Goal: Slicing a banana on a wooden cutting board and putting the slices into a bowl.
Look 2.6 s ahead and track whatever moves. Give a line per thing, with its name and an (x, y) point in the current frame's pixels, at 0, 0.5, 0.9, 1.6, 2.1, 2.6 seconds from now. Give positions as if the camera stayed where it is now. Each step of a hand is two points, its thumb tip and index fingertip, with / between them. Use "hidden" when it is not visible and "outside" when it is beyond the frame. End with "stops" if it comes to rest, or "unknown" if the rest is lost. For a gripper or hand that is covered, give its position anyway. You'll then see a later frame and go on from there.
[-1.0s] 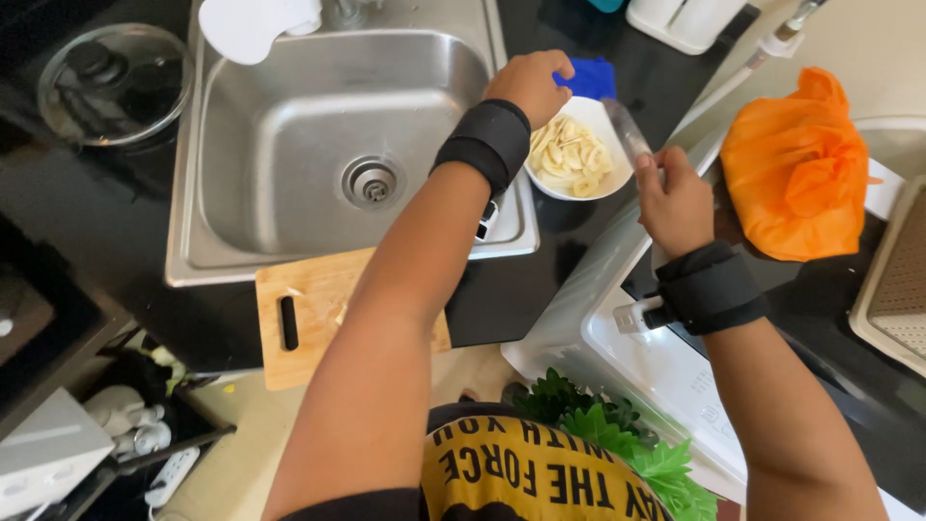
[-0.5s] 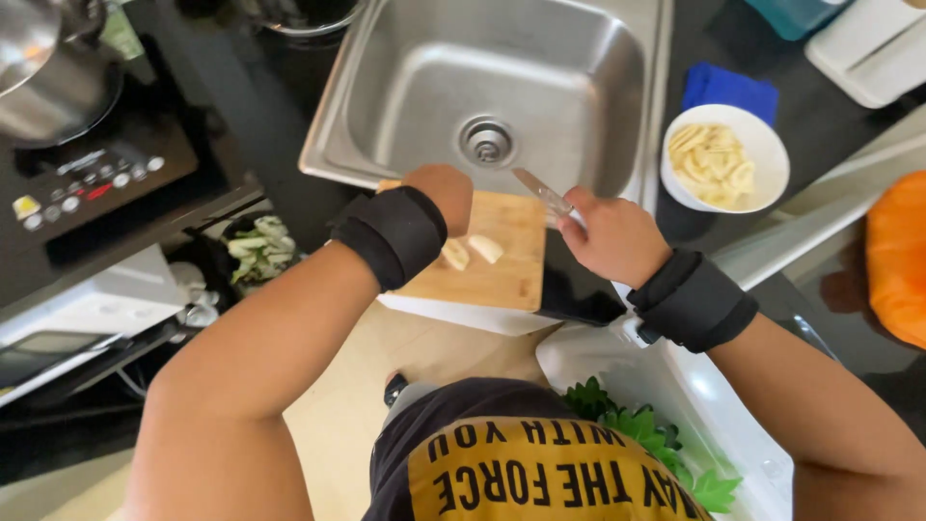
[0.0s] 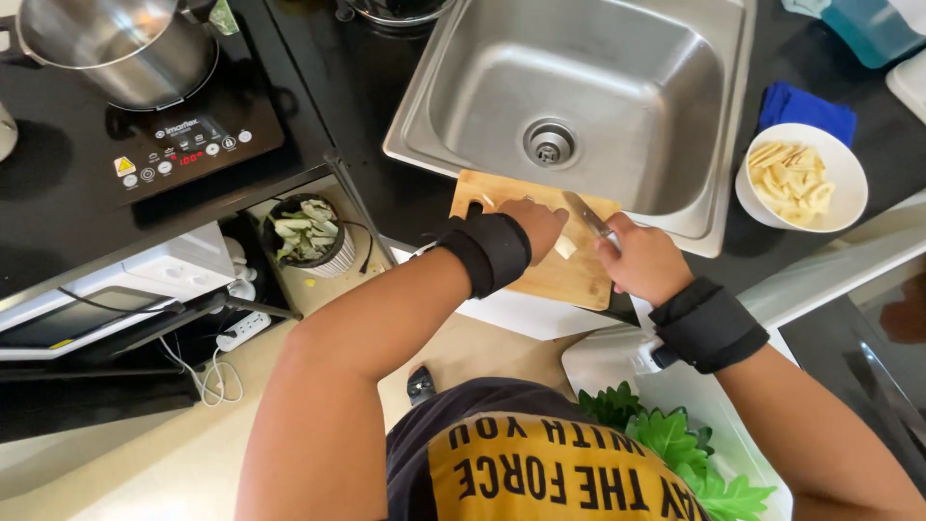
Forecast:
kitchen knife: (605, 232) (623, 237) (682, 234) (853, 225) (604, 207) (575, 223)
peeled banana slices: (563, 247) (609, 236) (648, 227) hidden hidden hidden
left hand: (539, 235)/(548, 223) (564, 244)/(569, 236) (623, 225)/(665, 213) (796, 175)/(802, 172) (517, 182)/(515, 186) (506, 233)/(508, 236)
right hand: (598, 242)/(605, 233) (616, 244)/(621, 236) (669, 236)/(673, 226) (842, 225)/(846, 228) (606, 220)/(606, 205) (566, 236)/(580, 210)

